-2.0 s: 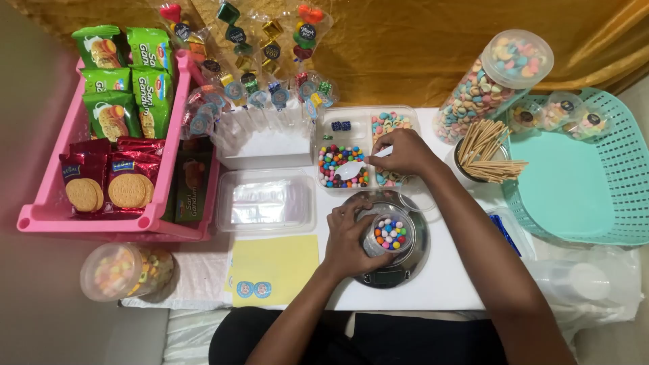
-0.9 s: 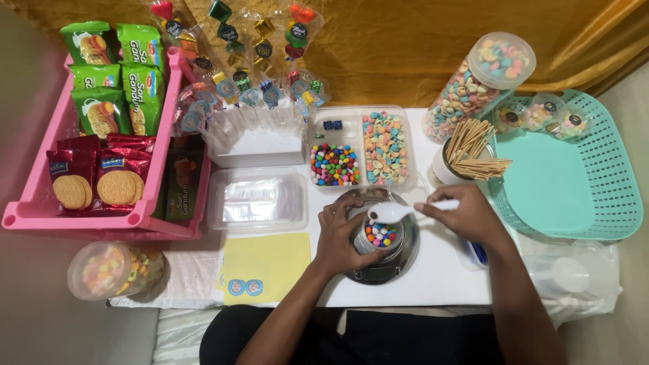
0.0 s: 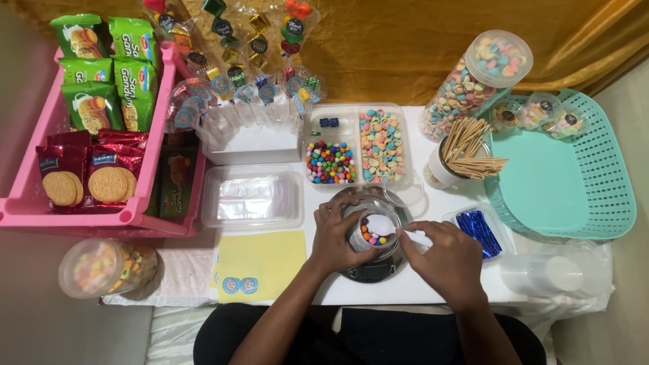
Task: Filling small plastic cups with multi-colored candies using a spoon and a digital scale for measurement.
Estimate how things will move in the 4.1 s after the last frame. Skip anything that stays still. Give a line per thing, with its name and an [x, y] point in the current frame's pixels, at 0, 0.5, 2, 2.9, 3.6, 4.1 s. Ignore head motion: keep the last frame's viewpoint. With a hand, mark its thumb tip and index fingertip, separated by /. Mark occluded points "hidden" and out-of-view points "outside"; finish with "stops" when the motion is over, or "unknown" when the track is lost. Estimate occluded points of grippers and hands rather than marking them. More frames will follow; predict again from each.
white plastic spoon: [396, 230] [395, 231] [404, 230] [412, 234] [406, 208] [370, 165]
right hand: [401, 234]/[407, 232] [397, 236]/[405, 233] [411, 232]/[418, 231] [419, 237]/[424, 233] [412, 213]/[416, 208] [377, 168]/[379, 163]

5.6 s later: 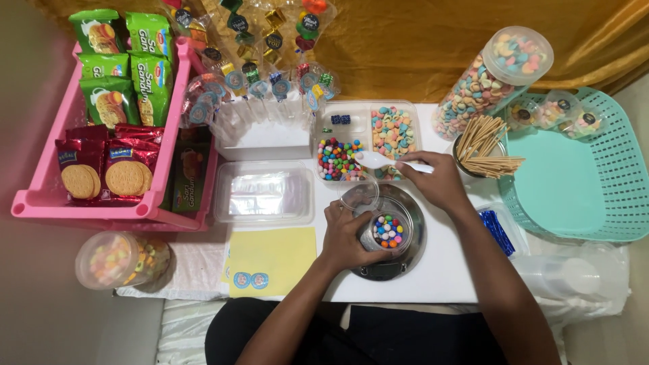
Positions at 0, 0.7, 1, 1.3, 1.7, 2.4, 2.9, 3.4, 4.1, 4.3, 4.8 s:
white plastic spoon: [389, 162] [407, 233] [401, 239] [401, 235] [406, 235] [426, 193] [387, 154] [373, 150] [384, 153] [397, 157] [427, 214]
right hand: [398, 167]/[397, 158] [414, 238]/[417, 232] [410, 248]/[413, 242] [414, 245]/[412, 235] [418, 241]/[418, 235] [434, 204]/[439, 196] [395, 158]/[396, 153] [376, 150]/[377, 146] [393, 155]/[392, 150] [407, 161]/[404, 152] [439, 220]/[439, 207]

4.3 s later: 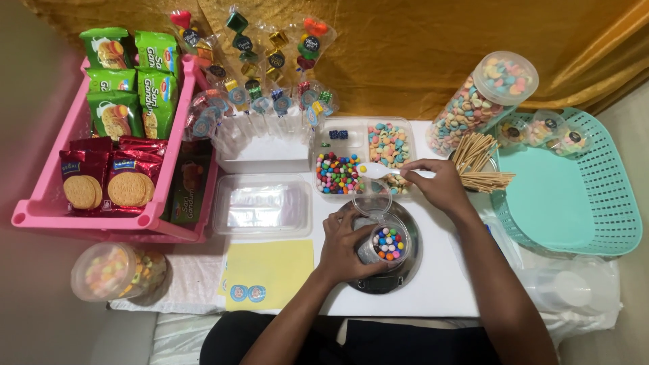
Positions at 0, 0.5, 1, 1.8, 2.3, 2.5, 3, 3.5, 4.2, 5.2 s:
white plastic spoon: [392, 171] [422, 227] [410, 243] [417, 242] [414, 244] [411, 245] [421, 210] [390, 167] [374, 161] [373, 164]
right hand: [403, 175]/[400, 167] [434, 233]/[433, 220] [417, 250]/[415, 241] [427, 250]/[426, 240] [423, 250]/[425, 242] [423, 252]/[420, 242] [445, 211]/[438, 201] [414, 175]/[405, 167] [381, 158]/[389, 152] [382, 163]/[385, 159]

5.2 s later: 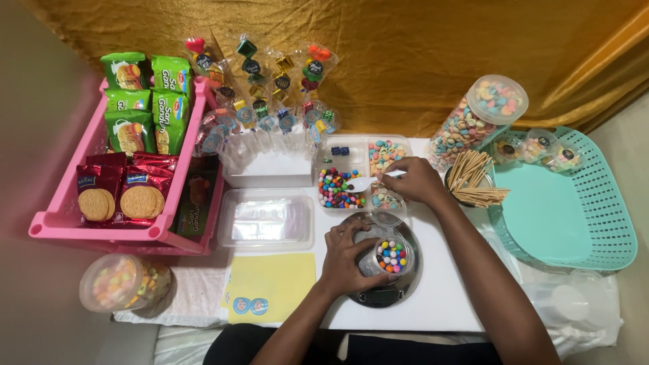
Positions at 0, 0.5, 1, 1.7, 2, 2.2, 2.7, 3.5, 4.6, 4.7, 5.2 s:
white plastic spoon: [373, 179] [404, 202] [419, 250] [418, 251] [419, 251] [416, 251] [425, 236] [371, 181] [371, 175] stops
right hand: [382, 178]/[385, 175] [415, 203]/[416, 196] [430, 252]/[433, 247] [426, 252]/[430, 248] [426, 252]/[432, 249] [423, 251]/[428, 248] [435, 239]/[435, 231] [383, 183]/[383, 179] [377, 175]/[380, 172] stops

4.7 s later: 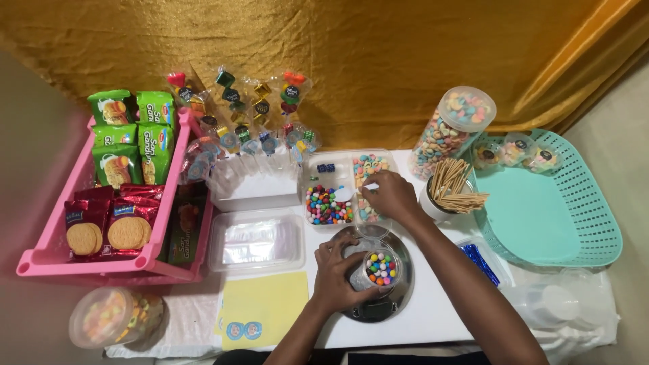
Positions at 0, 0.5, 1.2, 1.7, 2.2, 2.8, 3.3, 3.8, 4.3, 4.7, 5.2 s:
white plastic spoon: [356, 190] [358, 190] [408, 247] [408, 264] [406, 267] [407, 268] [408, 268] [405, 269] [406, 267] [406, 268] [403, 252]
right hand: [362, 188]/[364, 188] [363, 188]/[365, 190] [421, 249]/[419, 243] [416, 265]/[419, 262] [412, 270]/[416, 264] [414, 270]/[418, 265] [414, 268]/[419, 264] [412, 270]/[416, 266] [414, 268]/[419, 264] [415, 268]/[419, 265] [411, 256]/[414, 248]

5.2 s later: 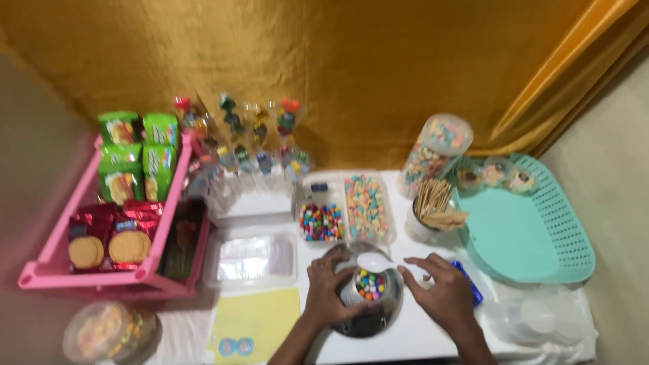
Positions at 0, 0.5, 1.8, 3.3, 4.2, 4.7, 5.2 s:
white plastic spoon: [393, 267] [386, 256] [365, 208] [381, 210] [363, 207] [350, 217] [350, 221]
left hand: [372, 307]/[359, 270] [377, 307]/[366, 265] [370, 303]/[364, 267] [309, 303]/[285, 282] [379, 329]/[353, 255] [386, 311]/[367, 270] [384, 308]/[368, 271]
right hand: [402, 271]/[405, 263] [394, 259]/[394, 253] [380, 211]/[377, 207] [392, 213]/[391, 208] [376, 206]/[374, 202] [360, 214]/[359, 210] [360, 217]/[360, 213]

